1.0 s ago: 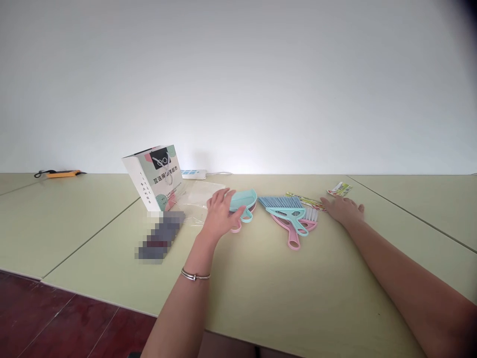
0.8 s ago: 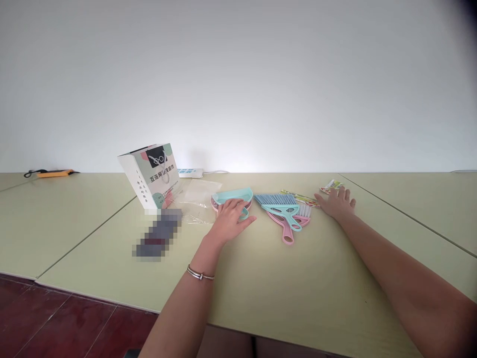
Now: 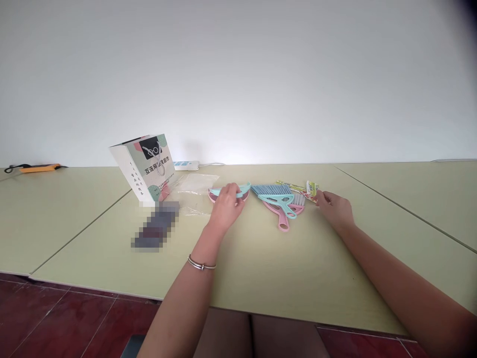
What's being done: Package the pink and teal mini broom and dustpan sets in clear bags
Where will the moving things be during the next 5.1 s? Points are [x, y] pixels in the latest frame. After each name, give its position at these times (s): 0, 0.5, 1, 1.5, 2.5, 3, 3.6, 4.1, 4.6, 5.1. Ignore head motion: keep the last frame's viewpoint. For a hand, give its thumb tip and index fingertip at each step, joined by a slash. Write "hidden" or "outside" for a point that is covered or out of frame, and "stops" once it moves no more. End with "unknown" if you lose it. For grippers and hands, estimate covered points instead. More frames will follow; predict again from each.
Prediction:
teal dustpan: [234, 192] [233, 217] [255, 242] [274, 197] [258, 205] [257, 212] [258, 215] [255, 205] [268, 215] [265, 221]
teal mini broom: [275, 196] [275, 196] [275, 196] hidden hidden [285, 201] [320, 184] [264, 215] [268, 217] [263, 222]
left hand: [235, 200]/[241, 197] [194, 176]/[191, 179] [233, 186]/[237, 179] [238, 180]/[254, 185] [240, 191]/[242, 190] [240, 201]/[243, 190] [241, 202]/[244, 194] [250, 193]/[253, 194] [262, 203]/[261, 197] [258, 198]/[249, 206]
right hand: [316, 191]/[315, 204] [305, 183]/[296, 190] [258, 214]/[256, 214] [289, 188]/[290, 192] unknown

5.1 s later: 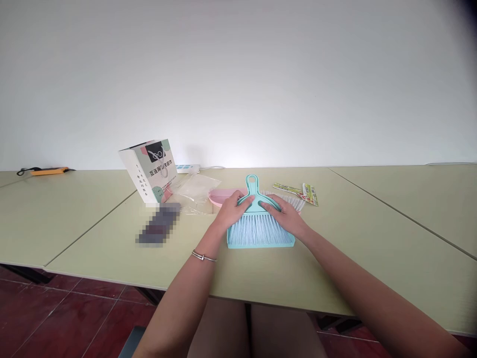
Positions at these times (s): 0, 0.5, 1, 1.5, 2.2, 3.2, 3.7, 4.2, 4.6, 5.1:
teal dustpan: [259, 217] [257, 217] [258, 217] [256, 207] [249, 190] [262, 196] [263, 195] [274, 191] [267, 199] [259, 214]
teal mini broom: [259, 219] [257, 219] [258, 218] [256, 209] [249, 188] [261, 195] [262, 194] [272, 188] [265, 197] [256, 213]
colorful paper label: [309, 194] [309, 194] [308, 193] [307, 185] [262, 191] [275, 197] [277, 196] [288, 191] [281, 197] [271, 208]
clear plastic bag: [195, 187] [195, 187] [195, 187] [195, 187] [195, 187] [195, 187] [212, 192] [234, 198] [225, 202] [227, 184]
left hand: [254, 197]/[247, 204] [252, 197]/[252, 206] [251, 196]/[250, 206] [242, 190]/[243, 196] [253, 195]/[246, 189] [217, 176]/[216, 180] unknown
right hand: [263, 203]/[260, 202] [261, 205]/[257, 204] [312, 205]/[308, 198] [305, 187]/[305, 185] [253, 216]/[243, 210] [275, 194]/[274, 192] [277, 192]/[276, 191] [287, 188]/[284, 186] [280, 191]/[276, 189] [269, 203]/[266, 201]

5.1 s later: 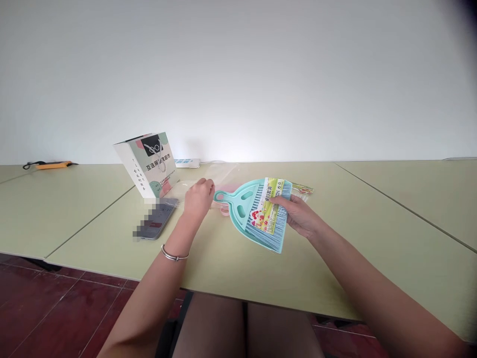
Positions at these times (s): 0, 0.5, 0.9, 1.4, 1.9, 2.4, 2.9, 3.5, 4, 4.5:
teal dustpan: [257, 211] [249, 204] [256, 195] [256, 195] [254, 192] [248, 192] [245, 192] [248, 189] [252, 183] [248, 175]
teal mini broom: [254, 210] [248, 201] [255, 192] [255, 192] [253, 191] [248, 191] [244, 190] [247, 186] [251, 181] [248, 171]
colorful paper label: [269, 206] [257, 207] [264, 201] [262, 205] [262, 205] [253, 207] [246, 201] [250, 195] [255, 189] [249, 186]
clear plastic bag: [220, 181] [235, 184] [249, 182] [251, 184] [253, 185] [247, 186] [242, 189] [247, 187] [251, 189] [247, 175]
left hand: [211, 188]/[213, 192] [239, 199]/[238, 201] [240, 201]/[241, 199] [246, 205]/[245, 194] [249, 201]/[247, 191] [244, 208]/[238, 190] [234, 199]/[233, 193] [237, 205]/[231, 190] [241, 225]/[240, 186] [228, 192]/[224, 195]
right hand: [268, 200]/[265, 198] [258, 203]/[260, 198] [265, 201]/[270, 194] [264, 203]/[269, 194] [262, 203]/[268, 194] [270, 197]/[273, 199] unknown

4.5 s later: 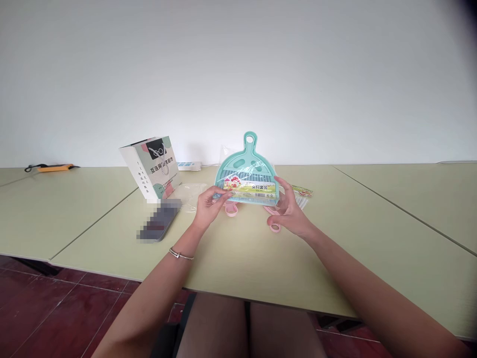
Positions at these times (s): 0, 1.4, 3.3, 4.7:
teal dustpan: [249, 177] [256, 188] [346, 199] [346, 199]
teal mini broom: [249, 174] [256, 188] [347, 198] [347, 198]
pink dustpan: [229, 202] [229, 202] [227, 197] [245, 238]
colorful paper label: [250, 188] [253, 205] [340, 203] [340, 203]
clear plastic bag: [248, 177] [256, 191] [346, 201] [346, 201]
left hand: [230, 194]/[227, 196] [234, 196]/[233, 200] [213, 196]/[215, 201] [200, 179]/[209, 195]
right hand: [267, 217]/[273, 178] [272, 192]/[274, 189] [352, 203]/[388, 195] [256, 202]/[248, 205]

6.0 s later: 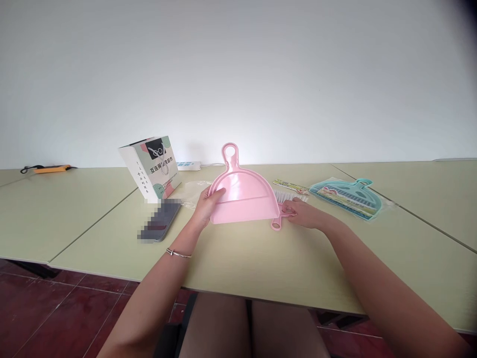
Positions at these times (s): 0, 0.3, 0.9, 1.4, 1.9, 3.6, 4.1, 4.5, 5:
pink dustpan: [242, 196] [239, 192] [237, 198] [257, 212] [261, 207] [247, 220] [247, 216] stops
pink mini broom: [284, 207] [283, 205] [265, 211] [263, 207] [259, 207] [247, 219] [245, 214] stops
colorful paper label: [291, 186] [291, 186] [291, 186] [291, 186] [291, 186] [291, 186] [290, 180] [290, 178] [289, 175]
left hand: [227, 189]/[225, 189] [223, 187]/[221, 186] [224, 189]/[222, 186] [257, 211]/[250, 197] [250, 204]/[245, 194] [242, 200]/[232, 211] [240, 198]/[228, 209] [239, 197]/[230, 209] [237, 194]/[233, 204]
right hand: [291, 218]/[287, 216] [286, 211]/[288, 210] [272, 196]/[273, 199] [272, 191]/[274, 195] [267, 196]/[270, 187] [251, 203]/[253, 209] unknown

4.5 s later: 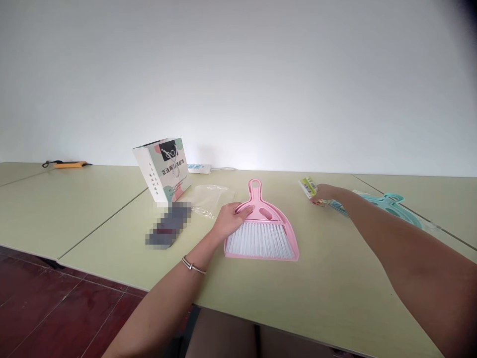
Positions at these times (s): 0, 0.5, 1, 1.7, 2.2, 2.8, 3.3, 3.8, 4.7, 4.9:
pink dustpan: [260, 228] [260, 225] [260, 208] [259, 203] [271, 213] [274, 215] [277, 215] [278, 214] [277, 208] [283, 209]
pink mini broom: [259, 226] [260, 223] [259, 207] [257, 201] [269, 210] [272, 214] [275, 211] [276, 212] [276, 206] [281, 206]
colorful paper label: [310, 189] [323, 187] [268, 221] [267, 209] [275, 216] [282, 217] [281, 214] [282, 217] [278, 214] [283, 215]
clear plastic bag: [210, 200] [210, 200] [210, 200] [210, 200] [210, 200] [216, 200] [254, 191] [271, 201] [278, 200] [282, 207]
left hand: [254, 206]/[243, 218] [251, 202]/[246, 213] [246, 193]/[242, 201] [260, 209]/[246, 197] [257, 205]/[244, 194] [231, 211]/[230, 201] [259, 216]/[264, 203] [268, 223]/[276, 209] [251, 196]/[257, 198] [272, 217]/[266, 206]
right hand: [309, 175]/[311, 178] [301, 186]/[302, 193] [260, 218]/[264, 221] [279, 207]/[295, 207] [272, 210]/[271, 205] [276, 212]/[276, 207] [277, 212]/[278, 207] [275, 214]/[277, 208] [278, 212]/[281, 203] [282, 210]/[285, 204]

